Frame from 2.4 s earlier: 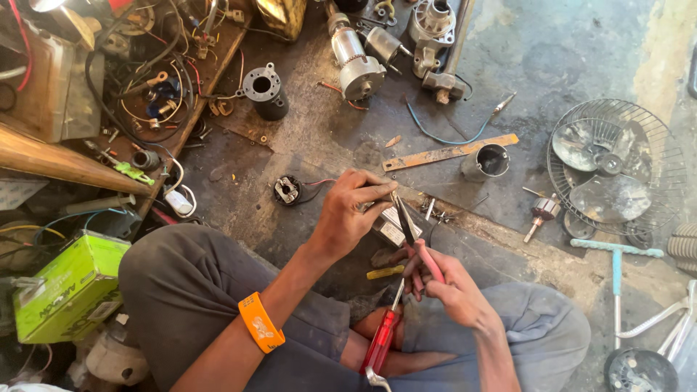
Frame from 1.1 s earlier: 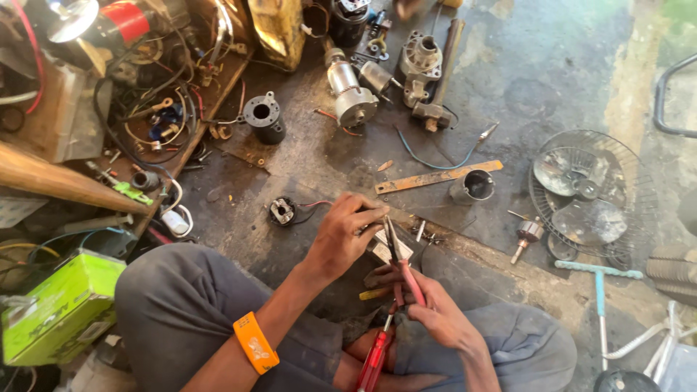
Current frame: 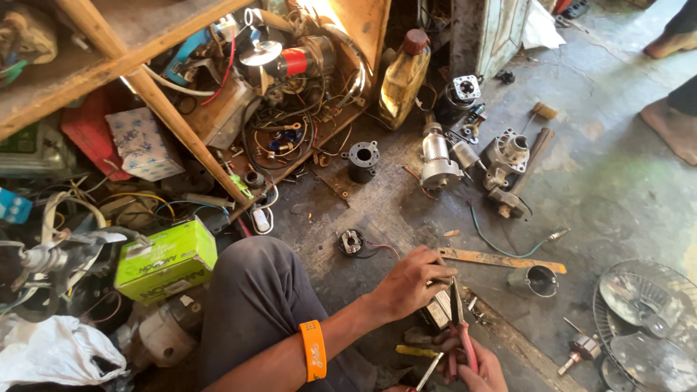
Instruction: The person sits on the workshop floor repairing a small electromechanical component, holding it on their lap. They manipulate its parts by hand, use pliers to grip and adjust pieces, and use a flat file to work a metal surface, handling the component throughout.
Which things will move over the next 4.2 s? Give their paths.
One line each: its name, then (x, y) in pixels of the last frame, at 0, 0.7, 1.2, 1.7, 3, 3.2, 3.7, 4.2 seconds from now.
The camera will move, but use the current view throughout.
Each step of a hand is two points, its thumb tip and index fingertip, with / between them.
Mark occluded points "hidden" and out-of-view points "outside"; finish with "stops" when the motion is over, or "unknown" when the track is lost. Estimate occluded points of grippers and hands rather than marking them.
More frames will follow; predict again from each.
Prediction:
red-handled pliers: (461, 326) (460, 329) (465, 328) (464, 329) (457, 332) (474, 340) (498, 352) (479, 338)
small round metal component: (444, 281) (445, 281) (448, 282) (448, 287) (442, 289) (439, 282) (461, 297) (458, 314)
left hand: (446, 290)/(455, 274) (446, 290)/(455, 273) (446, 294)/(456, 277) (445, 295)/(456, 279) (448, 298)/(454, 281) (446, 291)/(449, 273) (459, 301)/(461, 289) (458, 309)/(462, 311)
right hand: (454, 365)/(438, 328) (462, 374)/(440, 328) (465, 371)/(446, 324) (464, 367)/(440, 334) (456, 378)/(437, 333) (467, 369)/(455, 333) (485, 371)/(487, 328) (474, 361)/(477, 325)

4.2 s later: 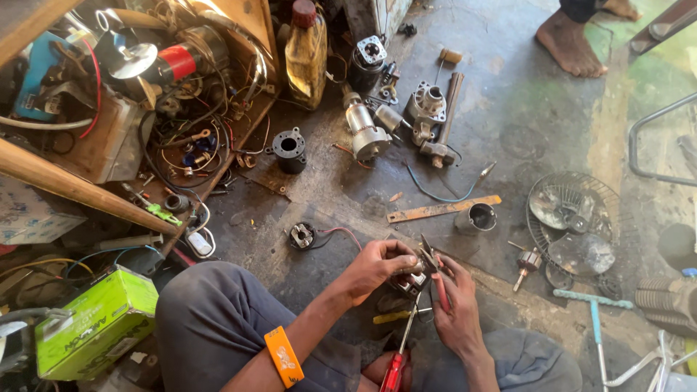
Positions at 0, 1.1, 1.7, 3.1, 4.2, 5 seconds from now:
red-handled pliers: (438, 279) (446, 320) (438, 317) (442, 303) (430, 300) (433, 301)
small round metal component: (414, 265) (417, 280) (415, 283) (386, 266) (410, 275) (409, 278)
left hand: (412, 260)/(416, 260) (409, 267)/(410, 272) (414, 269)/(416, 276) (381, 255)/(386, 261) (408, 261)/(412, 270) (403, 261)/(406, 262)
right hand: (439, 300)/(433, 268) (435, 331)/(433, 302) (421, 314)/(425, 300) (418, 331)/(415, 294) (422, 328)/(415, 290) (424, 336)/(416, 293)

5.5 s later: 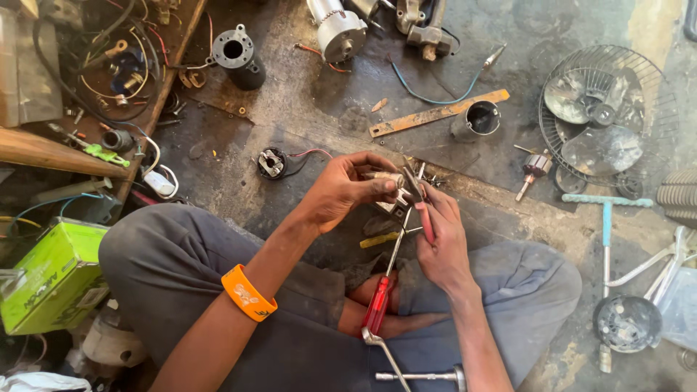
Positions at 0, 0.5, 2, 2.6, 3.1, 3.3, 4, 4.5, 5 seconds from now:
red-handled pliers: (421, 208) (413, 208) (418, 208) (467, 198) (466, 190) stops
flat rusty orange file: (439, 113) (439, 113) (439, 113) (439, 113) (439, 113) (439, 113) (495, 106) (414, 227) (423, 238)
small round metal component: (394, 186) (393, 184) (377, 178) (380, 183) (378, 175) (389, 189) (387, 202) (384, 187) (389, 191)
left hand: (390, 185)/(394, 172) (390, 182)/(395, 173) (375, 164)/(382, 182) (378, 186)/(384, 179) (379, 185)/(382, 168) (387, 202)/(391, 184) (383, 215)/(389, 195) (385, 198)/(382, 181) (388, 200)/(385, 187)
right hand: (425, 231)/(416, 193) (423, 230)/(412, 199) (424, 228)/(409, 205) (437, 221)/(457, 202) (441, 208)/(455, 187) (429, 162)/(432, 143) (487, 117)/(488, 105) (401, 184)/(403, 158) (400, 188)/(403, 165)

